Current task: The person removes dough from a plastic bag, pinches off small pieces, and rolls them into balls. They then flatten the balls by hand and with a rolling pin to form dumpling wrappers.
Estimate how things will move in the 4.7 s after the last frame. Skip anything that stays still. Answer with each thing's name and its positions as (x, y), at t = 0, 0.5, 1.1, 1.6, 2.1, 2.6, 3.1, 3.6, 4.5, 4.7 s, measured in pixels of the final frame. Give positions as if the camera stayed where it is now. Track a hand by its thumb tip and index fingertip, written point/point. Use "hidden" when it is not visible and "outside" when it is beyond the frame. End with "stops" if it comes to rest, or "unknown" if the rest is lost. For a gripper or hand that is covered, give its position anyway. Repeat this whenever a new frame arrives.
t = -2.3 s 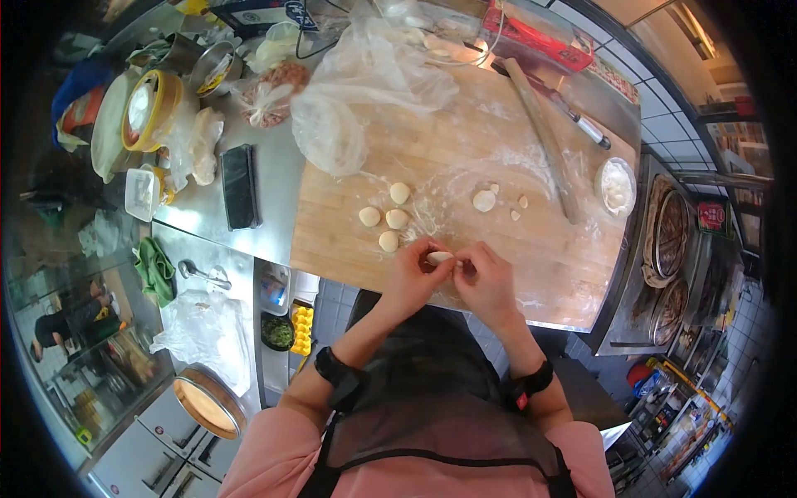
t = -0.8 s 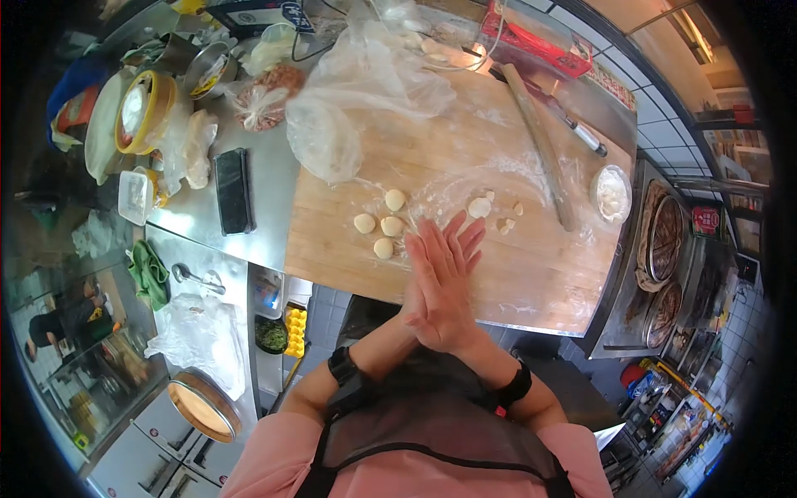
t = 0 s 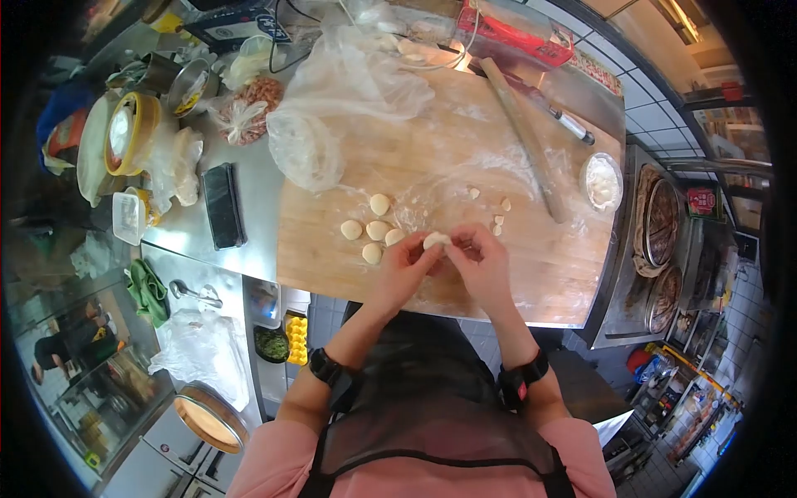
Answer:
small piece of dough: (437, 240) (441, 259) (428, 245) (438, 257) (432, 253) (427, 249) (422, 246) (432, 206) (401, 209) (401, 209)
small piece of dough: (499, 220) (499, 220) (499, 220) (499, 220) (499, 220) (499, 220) (499, 220) (488, 208) (482, 238) (481, 241)
left hand: (440, 248)/(441, 239) (446, 262)/(450, 255) (434, 253)/(435, 241) (429, 230)/(451, 221) (405, 195)/(455, 174) (418, 193)/(472, 172) (420, 220)/(434, 213) (442, 200)/(444, 187) (477, 235)/(479, 231) (477, 241)/(476, 237)
right hand: (449, 247)/(451, 237) (451, 274)/(450, 254) (489, 250)/(484, 237) (451, 267)/(457, 257) (386, 298)/(401, 208) (406, 278)/(416, 199) (498, 239)/(515, 214) (487, 218)/(496, 201) (487, 249)/(493, 236) (484, 246)/(492, 239)

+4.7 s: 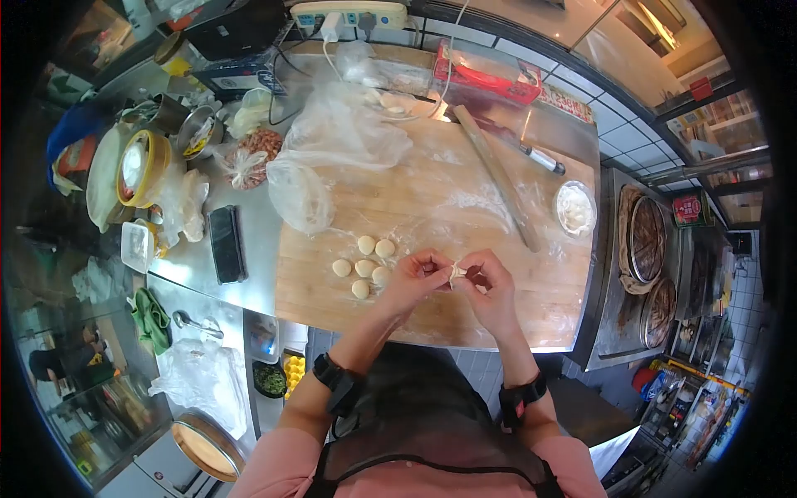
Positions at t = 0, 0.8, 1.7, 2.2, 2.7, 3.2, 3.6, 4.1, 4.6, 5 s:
wooden rolling pin: (499, 176) (499, 176) (499, 176) (499, 176) (499, 176) (499, 176) (497, 167) (520, 224) (490, 287) (504, 304)
small piece of dough: (457, 273) hidden hidden (413, 303) hidden hidden hidden (397, 286) (404, 257) (461, 272)
left hand: (450, 271)/(450, 268) (414, 227)/(446, 213) (379, 284)/(415, 233) (363, 242)/(428, 219) (406, 261)/(472, 259) (401, 249)/(444, 250) (391, 264)/(420, 282) (404, 282)/(405, 269) (408, 256)/(410, 245) (460, 266)/(459, 258)
right hand: (457, 276)/(463, 268) (380, 311)/(388, 239) (370, 341)/(369, 253) (376, 268)/(405, 225) (371, 357)/(359, 290) (385, 329)/(372, 270) (507, 202)/(516, 177) (531, 272)/(542, 245) (524, 316)/(521, 295) (515, 314)/(519, 286)

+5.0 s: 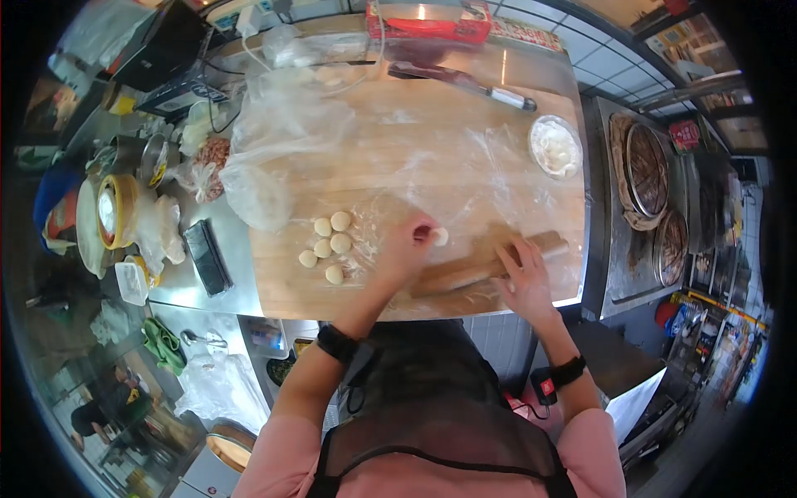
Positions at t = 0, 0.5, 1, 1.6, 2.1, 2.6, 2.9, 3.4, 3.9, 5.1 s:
wooden rolling pin: (489, 265) (490, 259) (480, 255) (468, 250) (461, 245) (454, 237) (455, 266) (450, 264) (447, 269) (509, 273)
small piece of dough: (440, 237) (452, 252) (443, 246) (429, 249) (422, 249) (410, 247) (408, 241) (399, 241) (395, 238) (438, 244)
left hand: (433, 231)/(432, 223) (446, 248)/(447, 242) (439, 242)/(436, 239) (424, 251)/(422, 246) (420, 249)/(417, 245) (406, 245)/(403, 240) (400, 231)/(400, 226) (392, 227)/(392, 223) (390, 229)/(389, 225) (434, 246)/(427, 237)
right hand: (504, 274)/(502, 244) (471, 253)/(472, 218) (467, 250)/(467, 212) (449, 241)/(451, 200) (441, 234)/(450, 192) (432, 218)/(443, 177) (435, 264)/(444, 225) (426, 253)/(435, 216) (425, 268)/(433, 232) (522, 282)/(516, 264)

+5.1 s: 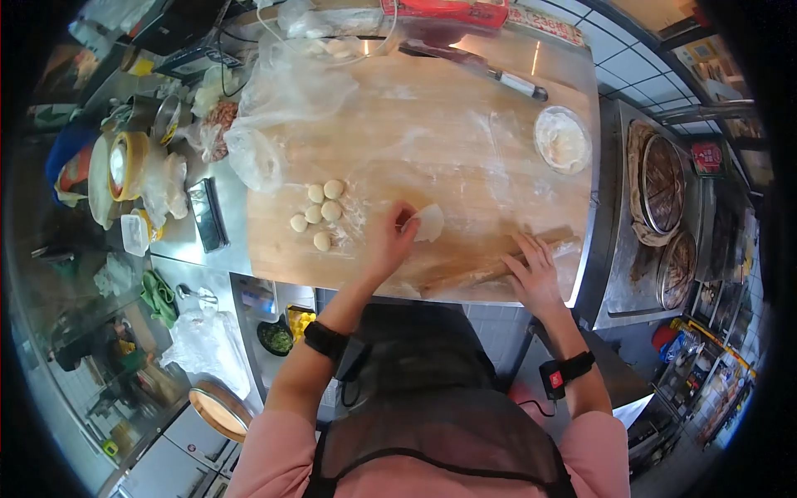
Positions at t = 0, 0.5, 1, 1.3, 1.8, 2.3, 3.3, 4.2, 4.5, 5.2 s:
wooden rolling pin: (498, 264) (483, 237) (479, 236) (478, 234) (476, 255) (476, 258) (473, 228) (486, 222) (489, 258) (479, 217)
small piece of dough: (334, 189) (334, 189) (334, 189) (334, 189) (334, 189) (334, 189) (374, 201) (447, 226) (441, 237) (435, 226)
small piece of dough: (427, 223) (457, 229) (444, 227) (437, 233) (427, 239) (403, 195) (364, 150) stops
left hand: (422, 224)/(417, 215) (451, 226)/(449, 222) (439, 226)/(441, 220) (427, 234)/(427, 228) (416, 233)/(415, 228) (389, 180)/(390, 178) (372, 199)/(370, 192) (442, 227)/(439, 223) (435, 234)/(433, 230) (430, 224)/(428, 218)
right hand: (511, 275)/(507, 255) (469, 233)/(480, 193) (461, 222)/(473, 184) (458, 214)/(472, 177) (461, 256)/(472, 220) (458, 276)/(454, 247) (480, 238)/(467, 213) (469, 198)/(474, 156) (474, 246)/(482, 206) (457, 195)/(462, 151)

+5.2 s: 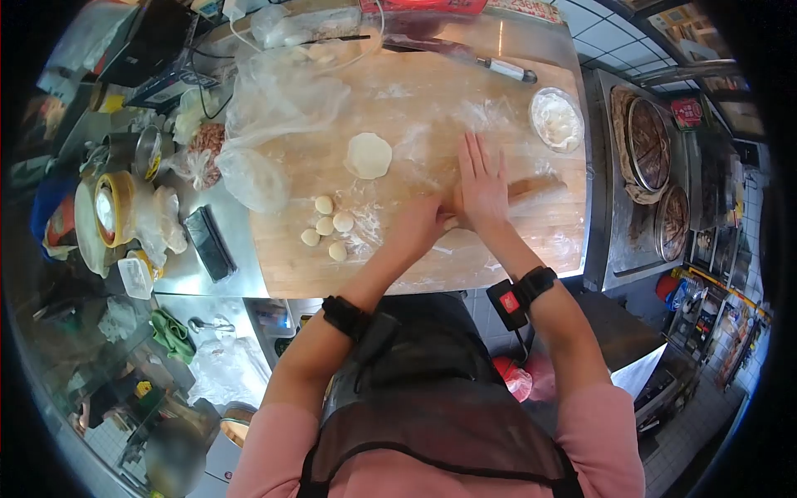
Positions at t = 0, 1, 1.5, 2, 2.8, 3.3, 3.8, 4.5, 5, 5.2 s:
wooden rolling pin: (486, 203) (480, 204) (477, 202) (473, 201) (471, 216) (473, 226) (489, 239) (487, 216) (483, 211) (492, 244)
small piece of dough: (447, 219) (435, 210) (428, 212) (424, 212) (377, 179) stops
small piece of dough: (337, 251) (337, 251) (337, 251) (337, 251) (337, 251) (334, 250) (389, 227) (450, 227) (446, 222) (441, 230)
left hand: (443, 218)/(440, 212) (431, 214)/(431, 206) (425, 215)/(425, 209) (419, 217)/(418, 207) (307, 223)/(307, 215) (339, 252)/(333, 241) (390, 228)/(385, 215) (449, 233)/(445, 228) (439, 221)/(436, 214) (436, 224)/(431, 218)
right hand: (464, 186)/(464, 143) (441, 171)/(449, 132) (439, 175)/(445, 137) (433, 185)/(440, 147) (540, 122)/(540, 117) (485, 247)/(471, 221) (502, 252)/(490, 234) (467, 203)/(466, 164) (458, 187)/(456, 148) (474, 252)/(475, 215)

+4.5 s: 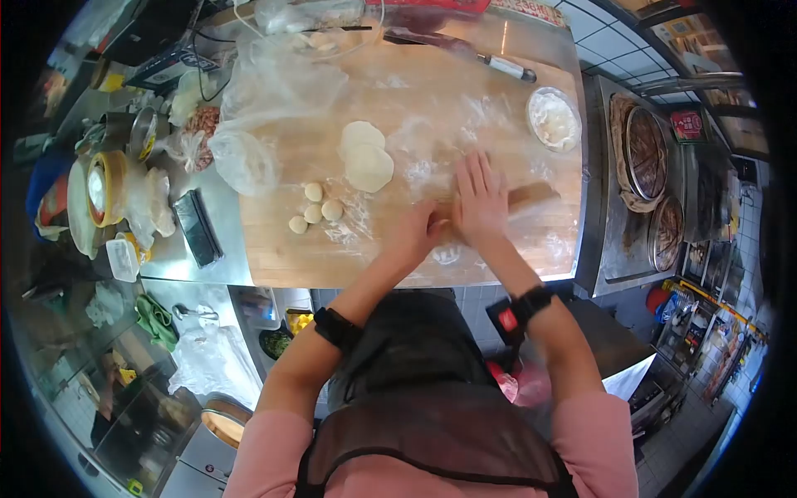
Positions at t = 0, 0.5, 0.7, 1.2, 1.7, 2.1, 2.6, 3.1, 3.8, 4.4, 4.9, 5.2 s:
wooden rolling pin: (479, 213) (475, 208) (483, 242) (479, 241) (476, 243) (471, 243) (465, 236) (491, 185) (489, 219) (485, 241) (482, 251) (475, 213)
small piece of dough: (333, 210) (333, 210) (333, 210) (333, 210) (333, 210) (333, 210) (333, 210) (334, 209) (455, 223) (450, 227) (434, 228) (430, 212)
small piece of dough: (441, 222) (437, 216) (432, 224) (427, 227) (423, 229) (417, 231) (417, 232) (370, 171) stops
left hand: (439, 227)/(436, 222) (430, 214)/(427, 207) (426, 217)/(422, 211) (415, 230)/(413, 221) (405, 225)/(404, 219) (407, 220)/(408, 212) (410, 218)/(407, 213) (326, 208)/(324, 198) (455, 225)/(453, 221) (442, 224)/(441, 220) (425, 216)/(425, 210) (426, 215)/(424, 208)
right hand: (460, 197)/(461, 158) (451, 181)/(451, 142) (464, 248)/(467, 210) (455, 241)/(463, 202) (451, 249)/(457, 212) (442, 248)/(449, 211) (431, 238)/(443, 200) (490, 194)/(485, 171) (474, 205)/(479, 164) (467, 231)/(479, 189) (460, 238)/(468, 199) (443, 173)/(453, 132)

